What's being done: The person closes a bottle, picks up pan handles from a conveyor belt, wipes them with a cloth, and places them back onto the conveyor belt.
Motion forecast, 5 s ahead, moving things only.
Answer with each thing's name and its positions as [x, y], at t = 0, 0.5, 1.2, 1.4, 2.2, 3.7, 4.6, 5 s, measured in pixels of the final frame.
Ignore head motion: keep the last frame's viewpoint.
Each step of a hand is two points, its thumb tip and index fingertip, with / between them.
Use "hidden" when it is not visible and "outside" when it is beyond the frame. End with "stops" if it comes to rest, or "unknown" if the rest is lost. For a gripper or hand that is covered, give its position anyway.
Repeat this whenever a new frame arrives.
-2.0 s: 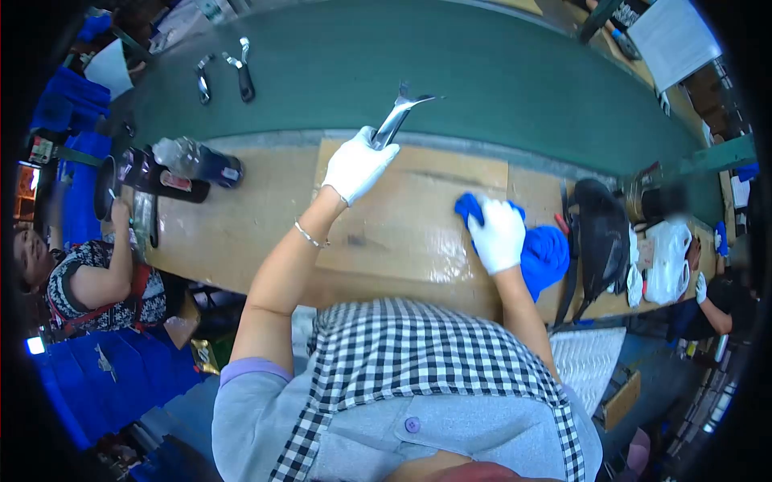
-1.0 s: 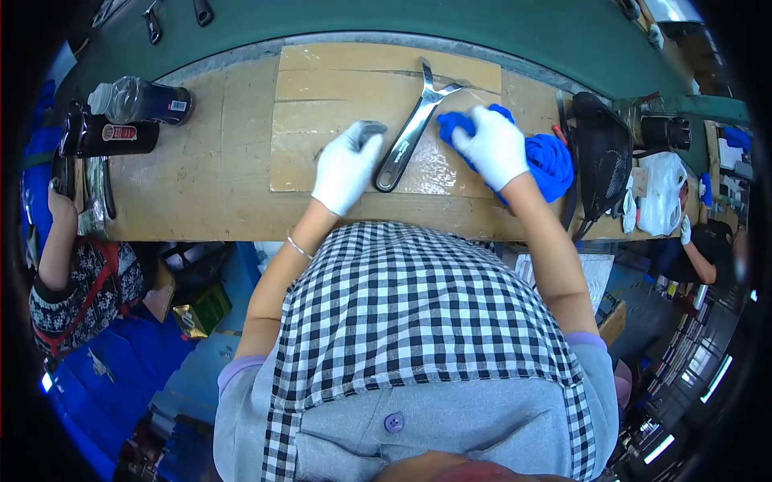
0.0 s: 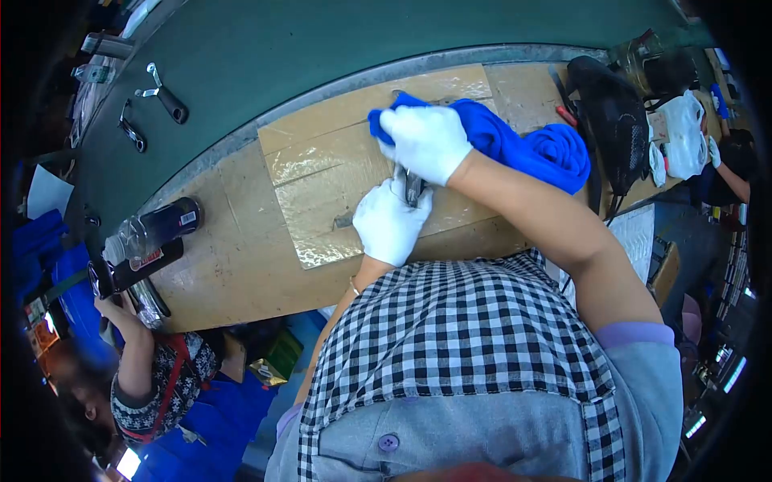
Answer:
blue cloth: [519, 145] [557, 168] [512, 157] [510, 155] [553, 165] [550, 191] [537, 181] [545, 177]
forked chrome and black pan handle: [413, 183] [415, 153] [371, 180] [372, 176] [358, 173] [384, 176] stops
left hand: [427, 190]/[401, 164] [430, 197]/[399, 157] [382, 187]/[394, 183] [385, 186]/[396, 187] [369, 196]/[350, 202] [380, 203]/[366, 202] [380, 202]/[367, 201] [374, 205]/[361, 199]
right hand: [381, 139]/[395, 128] [465, 141]/[471, 107] [373, 146]/[366, 139] [374, 136]/[361, 127] [440, 96]/[446, 100] [426, 128]/[404, 108] [382, 131]/[389, 111] [544, 68]/[537, 46]

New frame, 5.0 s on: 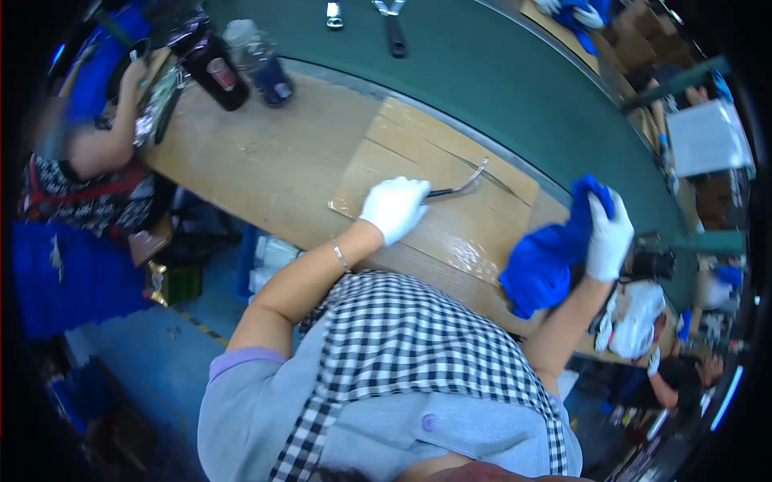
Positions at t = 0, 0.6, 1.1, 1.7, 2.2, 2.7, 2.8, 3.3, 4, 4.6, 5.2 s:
blue cloth: [549, 255] [534, 253] [536, 258] [539, 255] [545, 259] [526, 227] [508, 240] [512, 239] [534, 240] [538, 250] [520, 238]
forked chrome and black pan handle: [439, 193] hidden hidden [309, 149] stops
forked chrome and black pan handle: [393, 27] [393, 27] [416, 31] [438, 193] [446, 186] [447, 190] [447, 190] [448, 190] [442, 202] [431, 185] [429, 181]
left hand: [424, 205]/[418, 195] [383, 93]/[373, 68] [414, 49]/[412, 51] [394, 191]/[405, 178] [438, 221]/[434, 184] [440, 225]/[434, 186] [441, 221]/[433, 184] [442, 221]/[433, 189] [467, 155]/[452, 164] [436, 197]/[439, 185] [438, 188]/[437, 195]
right hand: [587, 192]/[589, 182] [482, 222]/[488, 201] [482, 218]/[491, 199] [478, 222]/[489, 202] [489, 170]/[497, 171] [460, 126]/[468, 132] [467, 135]/[472, 141] [496, 135]/[498, 143] [481, 164]/[483, 171] [476, 229]/[480, 209] [441, 169]/[440, 159]

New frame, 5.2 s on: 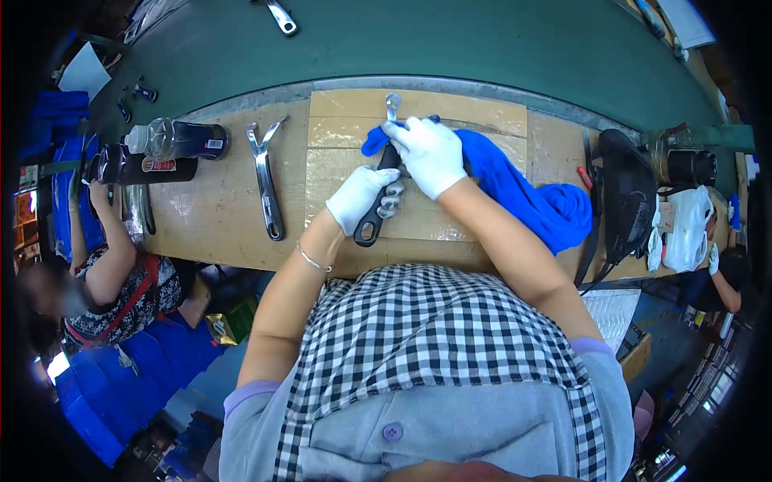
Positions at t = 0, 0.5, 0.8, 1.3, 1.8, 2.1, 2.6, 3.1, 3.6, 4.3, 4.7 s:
blue cloth: [519, 187] [537, 191] [523, 191] [527, 206] [519, 219] [511, 189] [548, 193] [553, 194] [548, 192] [556, 195] [555, 191]
forked chrome and black pan handle: [267, 183] [267, 183] [267, 183] [267, 183] [267, 183] [267, 183] [267, 183] [265, 167] [258, 167] outside outside
forked chrome and black pan handle: [386, 166] [386, 166] [389, 165] [391, 166] [389, 166] [388, 174] [329, 158] [264, 164] [257, 163] outside outside
left hand: [400, 168]/[403, 177] [400, 170]/[411, 175] [406, 173]/[409, 179] [391, 179]/[376, 174] [391, 183]/[377, 176] [386, 184]/[373, 177] [341, 173]/[332, 167] [276, 177]/[257, 185] [273, 178]/[261, 180] [460, 14]/[442, 10] outside
right hand: [398, 143]/[393, 132] [434, 131]/[436, 125] [415, 140]/[418, 137] [421, 146]/[427, 139] [446, 143]/[445, 140] [409, 165]/[404, 159] [476, 153]/[479, 143] [477, 153]/[482, 147] [480, 157]/[484, 160] [480, 153]/[486, 147] [480, 148]/[485, 141]

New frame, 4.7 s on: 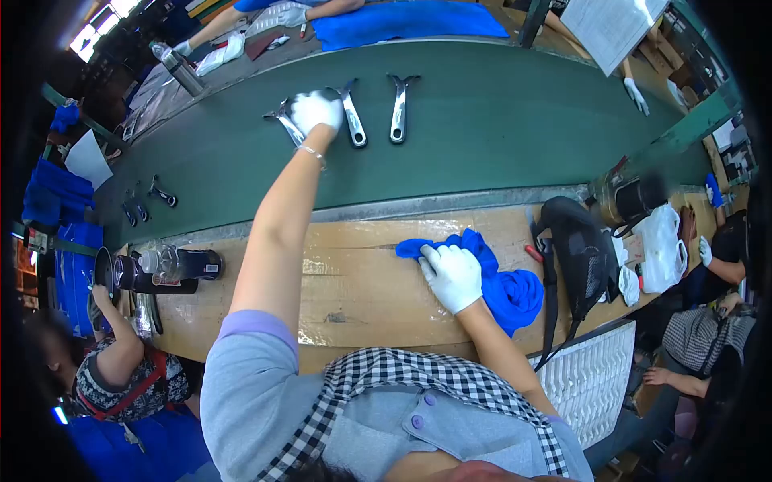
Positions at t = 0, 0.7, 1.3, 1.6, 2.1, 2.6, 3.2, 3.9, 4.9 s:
blue cloth: [497, 280] [494, 286] [491, 289] [495, 292] [441, 292] [451, 279] [464, 289] [494, 280] [462, 285]
forked chrome and black pan handle: [289, 124] [345, 278] [352, 298] [358, 288] [368, 293] [370, 300] [369, 307] [371, 303] [351, 302]
left hand: [339, 100]/[318, 98] [358, 293]/[337, 265] [335, 307]/[334, 296] [369, 320]/[345, 285] [382, 318]/[365, 290] [384, 316]/[368, 290] [371, 278]/[366, 272] [369, 273]/[365, 274] [367, 304]/[366, 305]
right hand: [424, 260]/[428, 253] [423, 260]/[426, 252] [421, 259]/[425, 251] [422, 259]/[426, 251] [350, 288]/[358, 284] [352, 262]/[362, 259] [376, 278]/[382, 272] [420, 234]/[427, 233] [357, 263]/[345, 251]

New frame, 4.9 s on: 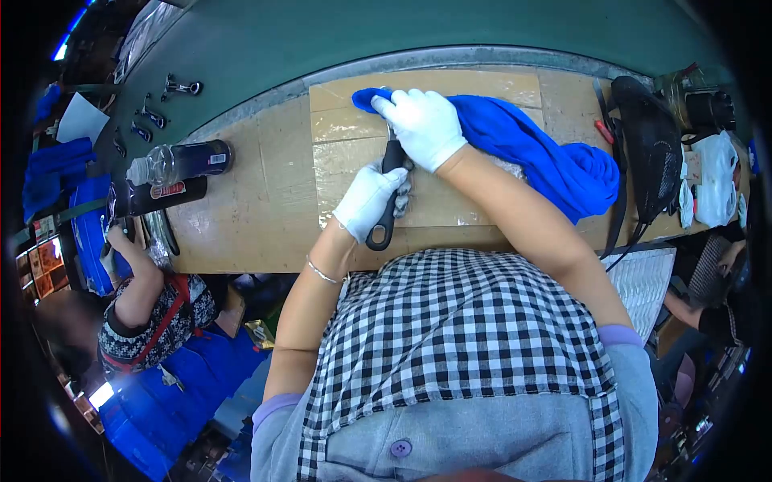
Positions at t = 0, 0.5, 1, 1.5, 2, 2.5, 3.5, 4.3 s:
blue cloth: [531, 151] [538, 157] [565, 166] [561, 162] [543, 176] [543, 172] [574, 171] [583, 171]
forked chrome and black pan handle: [392, 163] [393, 162] [384, 151] [386, 156] [388, 163] [386, 157] outside outside
forked chrome and black pan handle: [183, 87] [183, 87] [183, 87] [183, 87] [183, 87] [183, 87] [203, 71] [353, 129]
left hand: [412, 169]/[410, 171] [411, 170]/[412, 170] [393, 162]/[373, 163] [395, 165]/[381, 160] [398, 172]/[385, 168] [395, 169]/[379, 165] [236, 57]/[224, 55] [363, 169]/[333, 125]
right hand: [396, 120]/[380, 106] [404, 134]/[403, 122] [461, 95]/[469, 91] [447, 84]/[444, 74] [422, 124]/[418, 107] [418, 134]/[426, 118] [492, 127]/[497, 125] [496, 119]/[498, 107]

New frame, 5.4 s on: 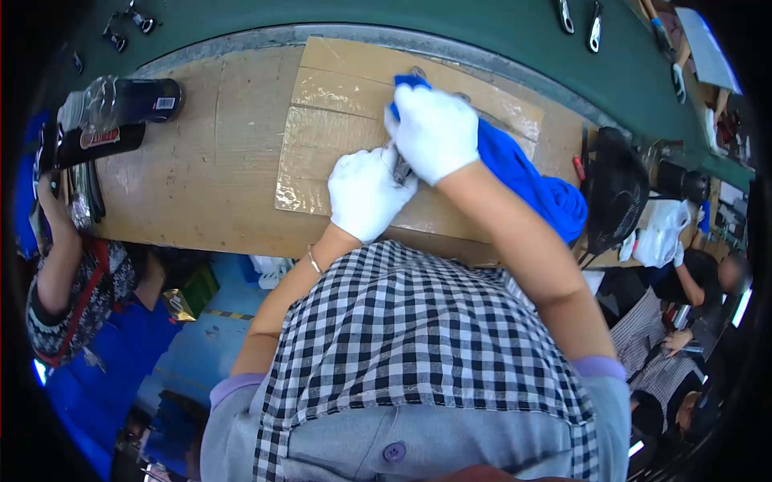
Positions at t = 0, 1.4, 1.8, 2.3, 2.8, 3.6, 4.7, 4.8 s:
blue cloth: [519, 175] [532, 186] [555, 199] [542, 192] [517, 176] [523, 187] stops
forked chrome and black pan handle: [402, 163] [430, 173] [439, 177] [403, 160] [401, 150] [403, 155] stops
left hand: [410, 175]/[400, 143] [430, 83]/[410, 90] [417, 116]/[405, 103] [394, 148]/[409, 149] [401, 148]/[405, 159] stops
right hand: [392, 113]/[408, 110] [429, 127]/[447, 123] [488, 141]/[501, 136] [461, 148]/[462, 127] [403, 111]/[393, 94] [410, 123]/[408, 115] [434, 110]/[427, 101] [436, 116]/[433, 104]

